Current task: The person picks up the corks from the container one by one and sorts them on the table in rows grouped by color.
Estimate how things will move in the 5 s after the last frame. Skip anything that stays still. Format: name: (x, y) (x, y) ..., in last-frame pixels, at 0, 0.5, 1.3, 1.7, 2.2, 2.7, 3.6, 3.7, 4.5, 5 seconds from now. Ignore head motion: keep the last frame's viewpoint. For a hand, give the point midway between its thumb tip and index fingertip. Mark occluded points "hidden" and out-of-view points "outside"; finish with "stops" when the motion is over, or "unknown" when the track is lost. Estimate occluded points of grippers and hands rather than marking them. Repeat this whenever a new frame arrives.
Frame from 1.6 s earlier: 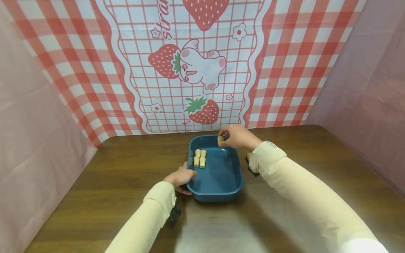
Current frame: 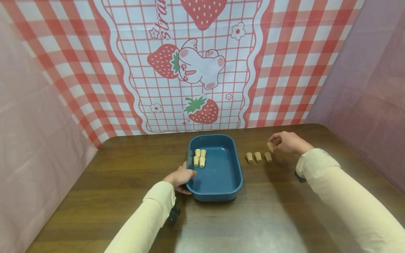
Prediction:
dark brown cork: (271, 147) (279, 152) (279, 157) stops
right hand: (273, 146) (282, 152) (283, 156) (282, 156) (279, 150) (268, 143) (235, 137) (231, 137) (208, 148) (204, 156)

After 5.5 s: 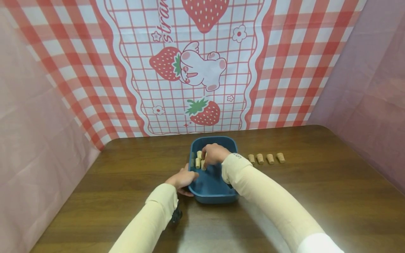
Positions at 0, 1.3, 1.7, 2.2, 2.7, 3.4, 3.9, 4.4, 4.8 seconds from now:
light beige cork: (203, 165) (202, 161) (208, 152) (224, 146) (240, 150) (254, 163) (255, 168) stops
right hand: (206, 163) (206, 161) (212, 153) (227, 147) (242, 149) (257, 164) (257, 169) (258, 171) (259, 172)

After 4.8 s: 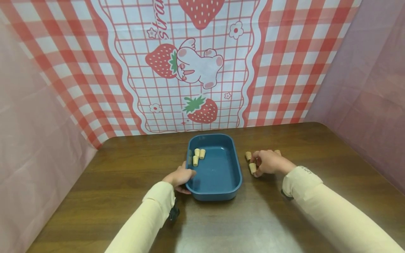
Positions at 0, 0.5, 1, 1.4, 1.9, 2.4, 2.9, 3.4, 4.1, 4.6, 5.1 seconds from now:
right hand: (256, 170) (255, 167) (256, 162) (249, 151) (234, 145) (217, 147) (206, 152) (200, 158) (200, 161) stops

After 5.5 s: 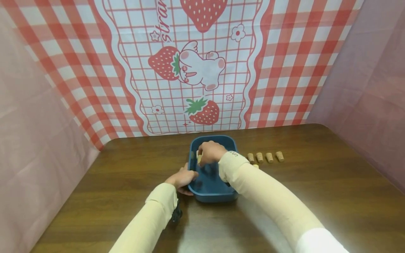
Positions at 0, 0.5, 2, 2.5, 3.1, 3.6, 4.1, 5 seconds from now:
light beige cork: (199, 160) (207, 154) (252, 150) (262, 159) (266, 167) stops
right hand: (203, 160) (210, 155) (255, 151) (264, 159) (268, 168) (269, 171) (268, 170) (256, 149)

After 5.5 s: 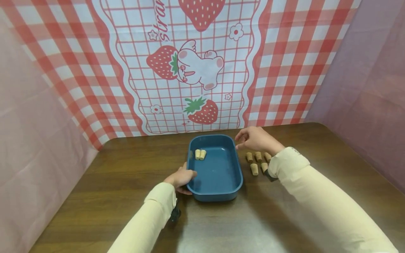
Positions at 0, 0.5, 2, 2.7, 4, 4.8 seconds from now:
light beige cork: (202, 155) (202, 155) (202, 155) (202, 154) (203, 149) (209, 145)
right hand: (239, 144) (227, 143) (208, 151) (205, 154) (206, 150) (212, 145)

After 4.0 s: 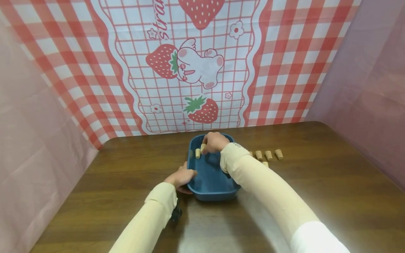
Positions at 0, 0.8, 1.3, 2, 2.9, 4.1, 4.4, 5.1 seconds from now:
light beige cork: (203, 148) (209, 144) (218, 143) (234, 142) (256, 148) (276, 165) stops
right hand: (207, 149) (213, 145) (221, 143) (238, 142) (259, 148) (279, 165) stops

